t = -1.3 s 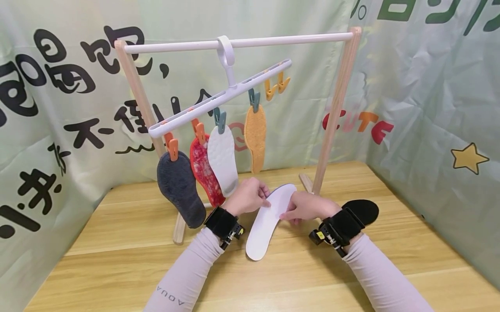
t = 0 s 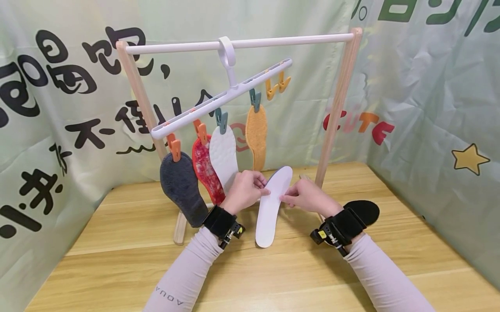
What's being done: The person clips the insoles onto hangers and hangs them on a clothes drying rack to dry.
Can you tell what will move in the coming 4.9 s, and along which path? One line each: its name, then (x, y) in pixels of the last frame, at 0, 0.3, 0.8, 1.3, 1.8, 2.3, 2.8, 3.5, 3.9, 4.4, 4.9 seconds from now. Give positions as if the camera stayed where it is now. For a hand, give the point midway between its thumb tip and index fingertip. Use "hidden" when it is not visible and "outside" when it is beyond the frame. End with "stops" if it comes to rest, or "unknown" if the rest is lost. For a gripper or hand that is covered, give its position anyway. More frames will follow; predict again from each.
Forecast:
smooth white insole: (270, 205) (271, 204) (272, 200) (273, 194) (273, 191) (274, 188) (277, 185) (276, 179) (276, 173) (278, 163) (279, 156)
left hand: (272, 191) (272, 189) (271, 186) (272, 182) (271, 181) (272, 179) (273, 179) (272, 174) (272, 167) (274, 157) (275, 150)
right hand: (290, 203) (290, 202) (287, 195) (288, 189) (288, 185) (289, 182) (290, 178) (293, 173) (295, 159) (294, 123) (285, 97)

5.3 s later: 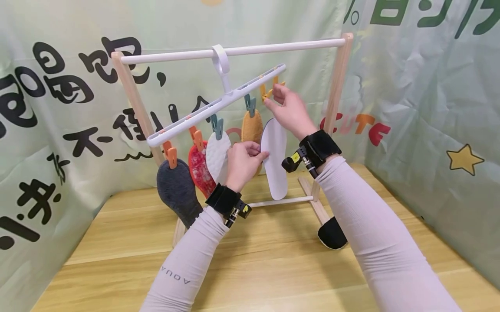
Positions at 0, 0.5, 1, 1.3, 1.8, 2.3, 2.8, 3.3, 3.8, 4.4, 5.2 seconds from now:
right hand: (273, 91) (270, 86) (272, 91) (276, 93) (278, 97) (277, 99) (277, 98) (278, 98) (278, 99) stops

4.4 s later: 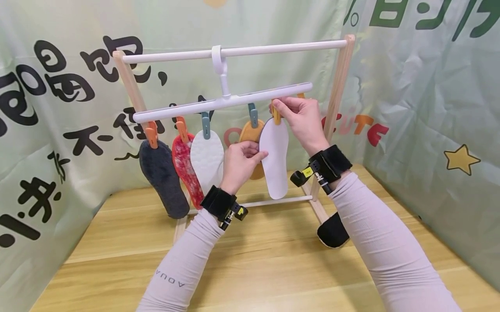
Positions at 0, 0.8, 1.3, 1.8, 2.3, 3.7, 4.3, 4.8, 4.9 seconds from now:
smooth white insole: (274, 157) (274, 156) (272, 155) (273, 151) (277, 143) stops
left hand: (269, 151) (269, 151) (267, 152) (267, 155) (269, 158) (291, 181) (304, 196) (316, 206) (317, 207)
right hand: (276, 101) (275, 102) (276, 104) (283, 111) (295, 121) (330, 153) (345, 172) (361, 181) (363, 182)

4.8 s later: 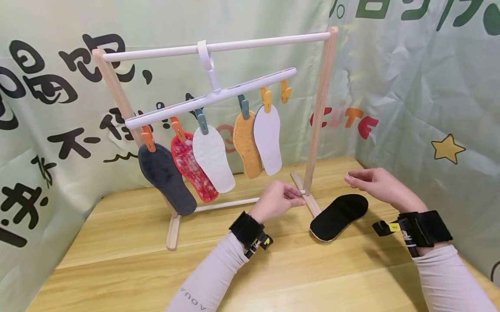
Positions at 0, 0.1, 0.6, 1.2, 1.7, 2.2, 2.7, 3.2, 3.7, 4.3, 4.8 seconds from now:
black insole: (338, 217) (338, 217) (338, 217) (338, 218) (339, 218) (339, 217) (333, 220) (327, 227) (321, 230) (315, 232) (311, 234)
left hand: (308, 202) (310, 204) (318, 212) (319, 222) (319, 227) (320, 231) (319, 233) (317, 235) (313, 232) (310, 221) (309, 211)
right hand: (353, 176) (355, 177) (362, 183) (367, 196) (364, 200) (368, 205) (362, 204) (353, 201) (343, 198) (335, 195) (328, 194)

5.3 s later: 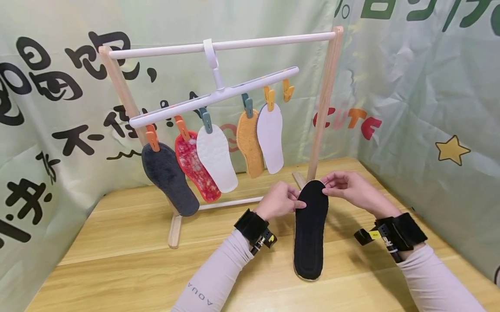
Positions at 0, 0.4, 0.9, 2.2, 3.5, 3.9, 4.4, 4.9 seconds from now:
black insole: (311, 229) (310, 224) (309, 216) (305, 207) (292, 185) (292, 176) (291, 167) (291, 161)
left hand: (308, 207) (307, 202) (304, 194) (301, 187) (287, 167) (286, 160) (284, 151) (284, 145)
right hand: (327, 189) (324, 193) (324, 199) (319, 190) (306, 165) (303, 149) (295, 130) (293, 101)

